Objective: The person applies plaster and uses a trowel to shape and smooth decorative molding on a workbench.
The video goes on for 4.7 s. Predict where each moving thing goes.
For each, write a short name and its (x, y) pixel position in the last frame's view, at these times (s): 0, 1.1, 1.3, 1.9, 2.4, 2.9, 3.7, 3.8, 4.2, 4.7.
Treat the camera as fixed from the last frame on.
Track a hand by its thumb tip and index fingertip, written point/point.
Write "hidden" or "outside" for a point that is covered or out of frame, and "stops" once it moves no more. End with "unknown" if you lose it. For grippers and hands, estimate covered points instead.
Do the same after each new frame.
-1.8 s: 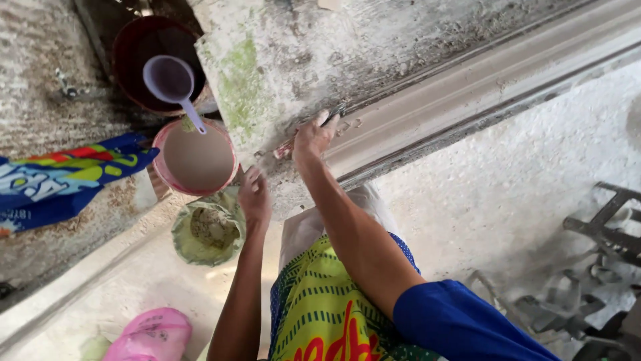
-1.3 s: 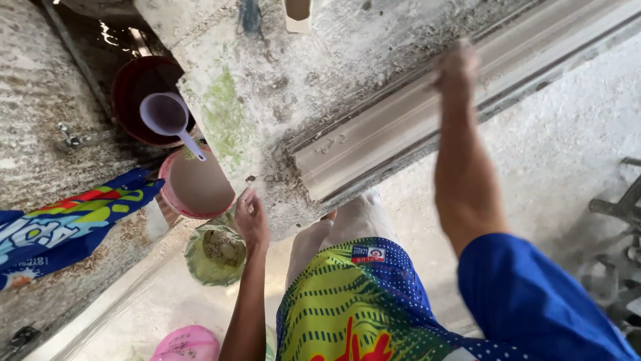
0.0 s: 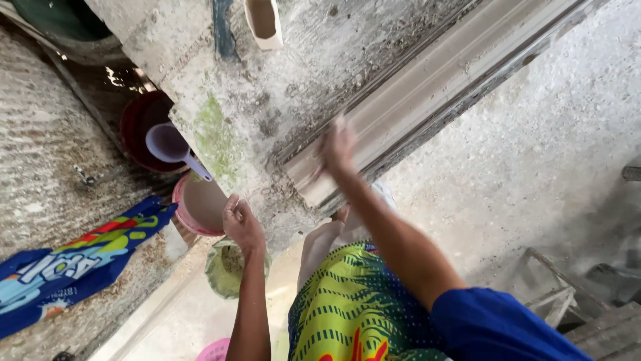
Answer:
small plaster scraper trowel: (329, 150) (351, 151) (400, 89) (264, 211) (262, 225) (289, 239) (292, 239) (348, 175) (345, 132) (373, 101)
left hand: (242, 202)/(235, 196) (236, 225)/(234, 221) (244, 235)/(240, 230) (236, 231)/(235, 225) (242, 258)/(238, 254) (252, 257)/(260, 255) (249, 277)/(258, 274) (236, 277)/(245, 276) (220, 220)/(208, 218) (265, 198)/(251, 190)
right hand: (338, 121)/(329, 122) (347, 122)/(337, 140) (410, 64)/(398, 72) (261, 191)/(251, 198) (267, 236)/(258, 226) (281, 232)/(294, 234) (283, 245)/(279, 231) (335, 157)/(341, 173) (354, 103)/(337, 125) (383, 73)/(375, 80)

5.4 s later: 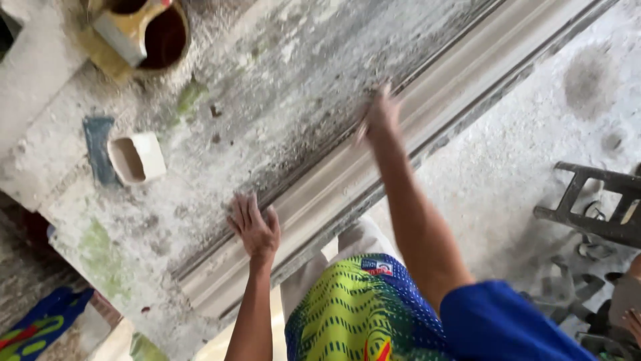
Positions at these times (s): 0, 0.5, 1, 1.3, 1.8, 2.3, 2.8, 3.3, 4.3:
small plaster scraper trowel: (373, 114) (314, 176) (418, 90) (347, 146) (449, 61) (402, 103) outside (422, 73) outside
left hand: (271, 205)/(253, 192) (271, 208)/(252, 193) (274, 208)/(255, 192) (275, 209)/(257, 193) (343, 161)/(321, 143) (364, 141)/(335, 124) (360, 144)/(333, 128) (391, 129)/(367, 107) (495, 42)/(469, 20)
right hand: (387, 84)/(374, 98) (324, 150)/(338, 143) (427, 62)/(415, 71) (355, 119)/(356, 122) (460, 28)/(454, 36) (420, 65)/(401, 82) outside (438, 40)/(442, 40) outside

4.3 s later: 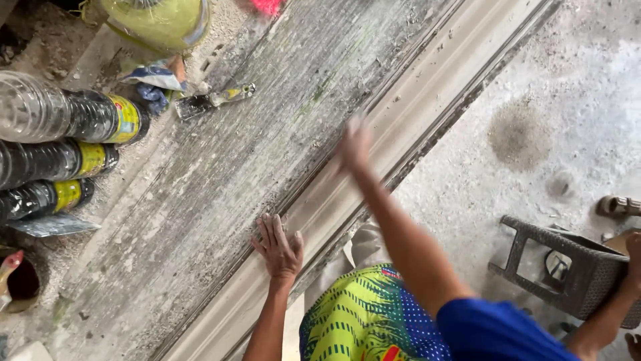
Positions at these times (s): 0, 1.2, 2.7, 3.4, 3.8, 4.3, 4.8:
small plaster scraper trowel: (349, 148) (310, 191) (422, 191) (391, 203) (433, 231) (417, 280) (430, 263)
left hand: (297, 233)/(275, 216) (300, 236)/(278, 216) (297, 239)/(275, 219) (306, 229)/(285, 205) (314, 228)/(296, 203) (320, 234)/(307, 204) (321, 231)/(309, 204)
right hand: (346, 120)/(365, 112) (318, 166)/(331, 156) (419, 190)/(422, 185) (390, 188)/(383, 195) (440, 221)/(431, 222) (422, 264)/(417, 271) (431, 247)/(428, 250)

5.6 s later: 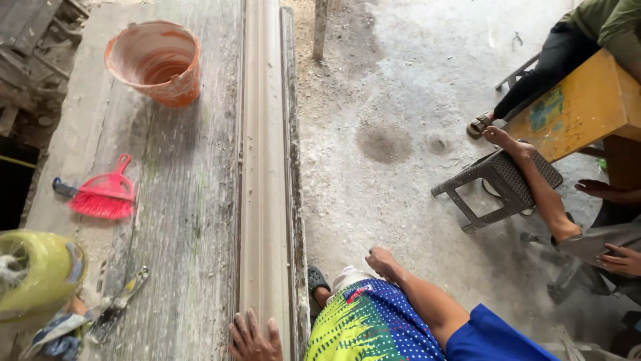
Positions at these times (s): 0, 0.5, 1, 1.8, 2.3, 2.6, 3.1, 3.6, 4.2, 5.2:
small plaster scraper trowel: (379, 263) hidden hidden (246, 272) (240, 292) (244, 204) (243, 150) (251, 139) (246, 194) (241, 242)
right hand: (368, 257)/(372, 263) (374, 266)/(378, 274) (375, 262)/(379, 273) (234, 252)/(234, 250) (230, 272)/(240, 263) (234, 188)/(236, 191) (236, 131)/(236, 140) (240, 130)/(246, 136) (238, 174)/(239, 176) (234, 223)/(242, 215)

